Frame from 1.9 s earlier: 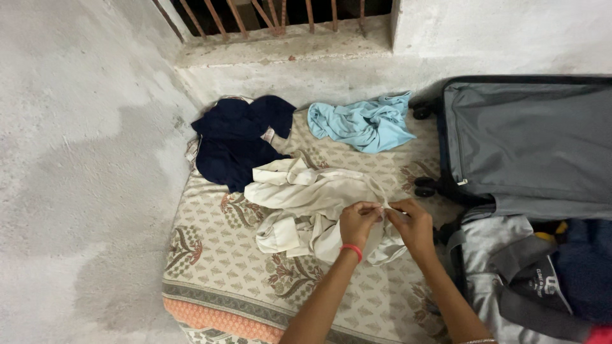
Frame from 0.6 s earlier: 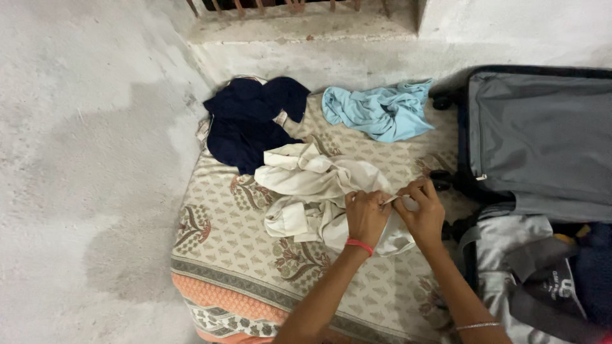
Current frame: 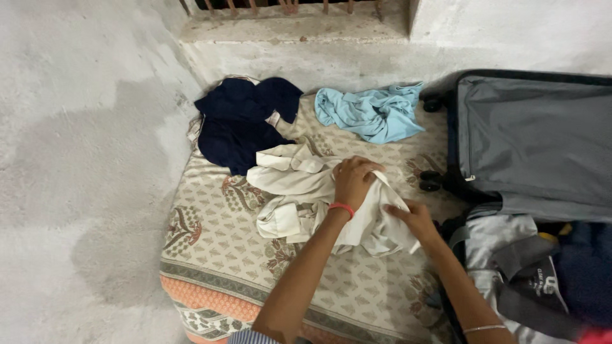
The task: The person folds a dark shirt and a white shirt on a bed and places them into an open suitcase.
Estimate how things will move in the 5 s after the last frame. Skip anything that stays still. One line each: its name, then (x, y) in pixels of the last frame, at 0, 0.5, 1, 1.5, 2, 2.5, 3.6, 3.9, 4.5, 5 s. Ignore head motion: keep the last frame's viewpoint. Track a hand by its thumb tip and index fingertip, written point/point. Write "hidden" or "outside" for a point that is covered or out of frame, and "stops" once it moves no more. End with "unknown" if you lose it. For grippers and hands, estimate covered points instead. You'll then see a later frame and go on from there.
left hand: (373, 176)/(381, 170) (368, 212)/(363, 202) (363, 194)/(361, 189) (383, 194)/(378, 189) (385, 197)/(386, 190) (389, 202)/(378, 193) (378, 207)/(382, 180) (388, 213)/(388, 198) (360, 212)/(360, 206) (313, 174)/(323, 154)
right hand: (389, 207)/(388, 206) (396, 188)/(389, 191) (392, 194)/(403, 201) (394, 191)/(397, 188) (395, 198)/(399, 189) (398, 201)/(403, 195) (393, 212)/(399, 202) (395, 211)/(396, 207) (374, 206)/(377, 202) (354, 225)/(383, 199)

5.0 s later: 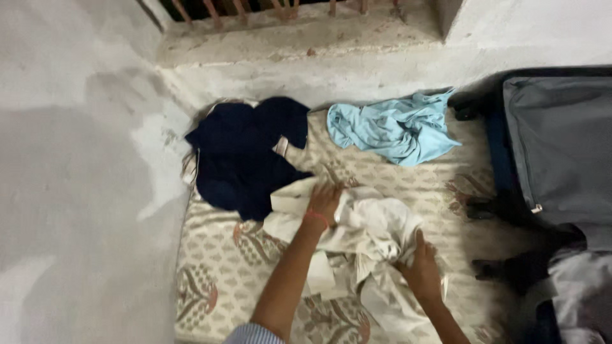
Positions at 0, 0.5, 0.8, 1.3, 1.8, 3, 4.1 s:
white long-sleeved shirt: (361, 244) (365, 162) (378, 156) (366, 180) (361, 199) (373, 223) (363, 224)
left hand: (336, 208)/(345, 184) (319, 140)/(319, 124) (289, 178)/(281, 149) (337, 214)/(339, 192) (275, 210)/(281, 203) (315, 214)/(306, 197) (319, 276)/(322, 268)
right hand: (391, 264)/(421, 230) (412, 186)/(418, 154) (428, 197)/(426, 174) (367, 247)/(368, 214) (394, 272)/(389, 245) (417, 201)/(412, 184) (436, 230)/(429, 222)

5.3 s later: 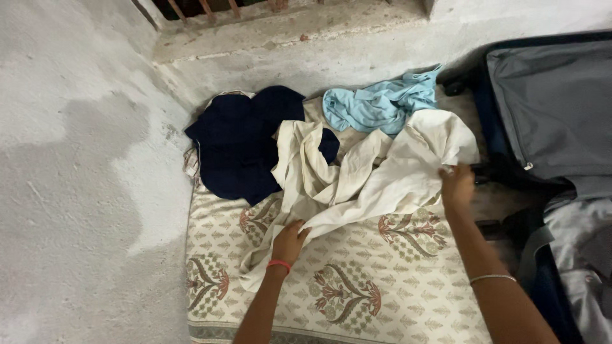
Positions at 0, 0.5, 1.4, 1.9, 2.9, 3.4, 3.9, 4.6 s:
white long-sleeved shirt: (361, 183) (376, 187) (383, 228) (361, 222) (329, 136) (342, 197) (335, 203) (331, 169)
left hand: (309, 228)/(304, 221) (309, 217)/(302, 210) (295, 240)/(295, 216) (320, 268)/(314, 251) (227, 185)/(231, 160) (286, 273)/(282, 260) (277, 219)/(278, 217) (279, 147)/(274, 140)
right hand: (444, 170)/(453, 171) (498, 165)/(509, 155) (466, 223)/(470, 215) (401, 207)/(405, 200) (471, 150)/(465, 145) (470, 246)/(469, 244) (397, 208)/(397, 208) (392, 110)/(397, 106)

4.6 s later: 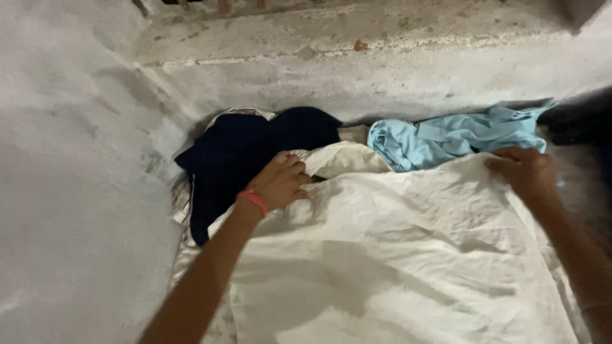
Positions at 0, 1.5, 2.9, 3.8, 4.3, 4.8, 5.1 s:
white long-sleeved shirt: (392, 253) (433, 337) (408, 315) (384, 326) (399, 331) (427, 338) outside
left hand: (311, 198)/(305, 183) (399, 302)/(399, 278) (506, 286)/(505, 260) (430, 262)/(434, 250) (437, 265)/(459, 256) (546, 266)/(537, 248) (442, 326)/(446, 301)
right hand: (488, 161)/(495, 154) (497, 240)/(516, 231) (506, 259)/(532, 241) (477, 285)/(475, 274) (507, 324)/(501, 316) (575, 286)/(602, 255) (502, 296)/(518, 270)

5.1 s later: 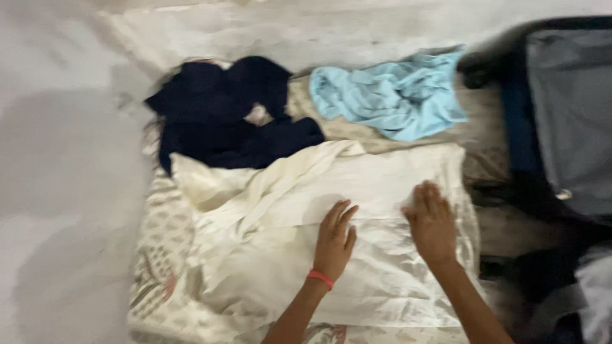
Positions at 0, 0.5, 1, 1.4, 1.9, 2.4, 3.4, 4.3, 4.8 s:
white long-sleeved shirt: (330, 234) (339, 230) (312, 225) (325, 232) (322, 230) (299, 234) (300, 239) (310, 235) (323, 240)
left hand: (353, 227)/(355, 206) (226, 225)/(229, 213) (210, 216)/(210, 209) (233, 212)/(238, 203) (235, 208)/(235, 216) (196, 202)/(200, 192) (196, 180)/(194, 179) (244, 239)/(246, 234) (238, 200)/(239, 192)
right hand: (408, 208)/(420, 185) (316, 171)/(304, 147) (322, 140)/(317, 146) (259, 202)/(262, 194) (255, 204)/(266, 197) (219, 235)/(212, 224) (227, 235)/(228, 212) (423, 214)/(425, 213) (446, 182)/(466, 162)

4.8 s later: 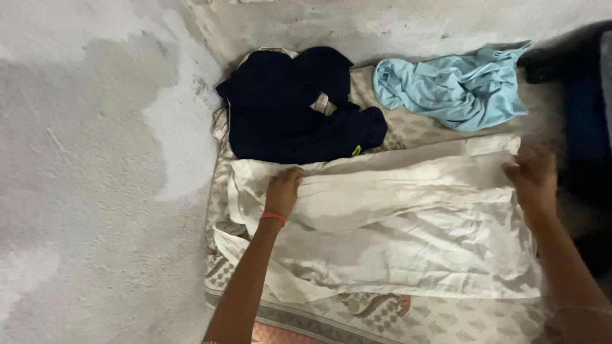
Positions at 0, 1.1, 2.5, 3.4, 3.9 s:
white long-sleeved shirt: (382, 220) (386, 214) (384, 195) (336, 200) (339, 193)
left hand: (301, 180)/(301, 172) (350, 297)/(350, 277) (318, 203)/(316, 195) (246, 183)/(243, 169) (270, 219)/(261, 206)
right hand: (507, 168)/(529, 150) (468, 296)/(476, 270) (459, 192)/(470, 179) (274, 156)/(269, 151) (325, 126)/(313, 123)

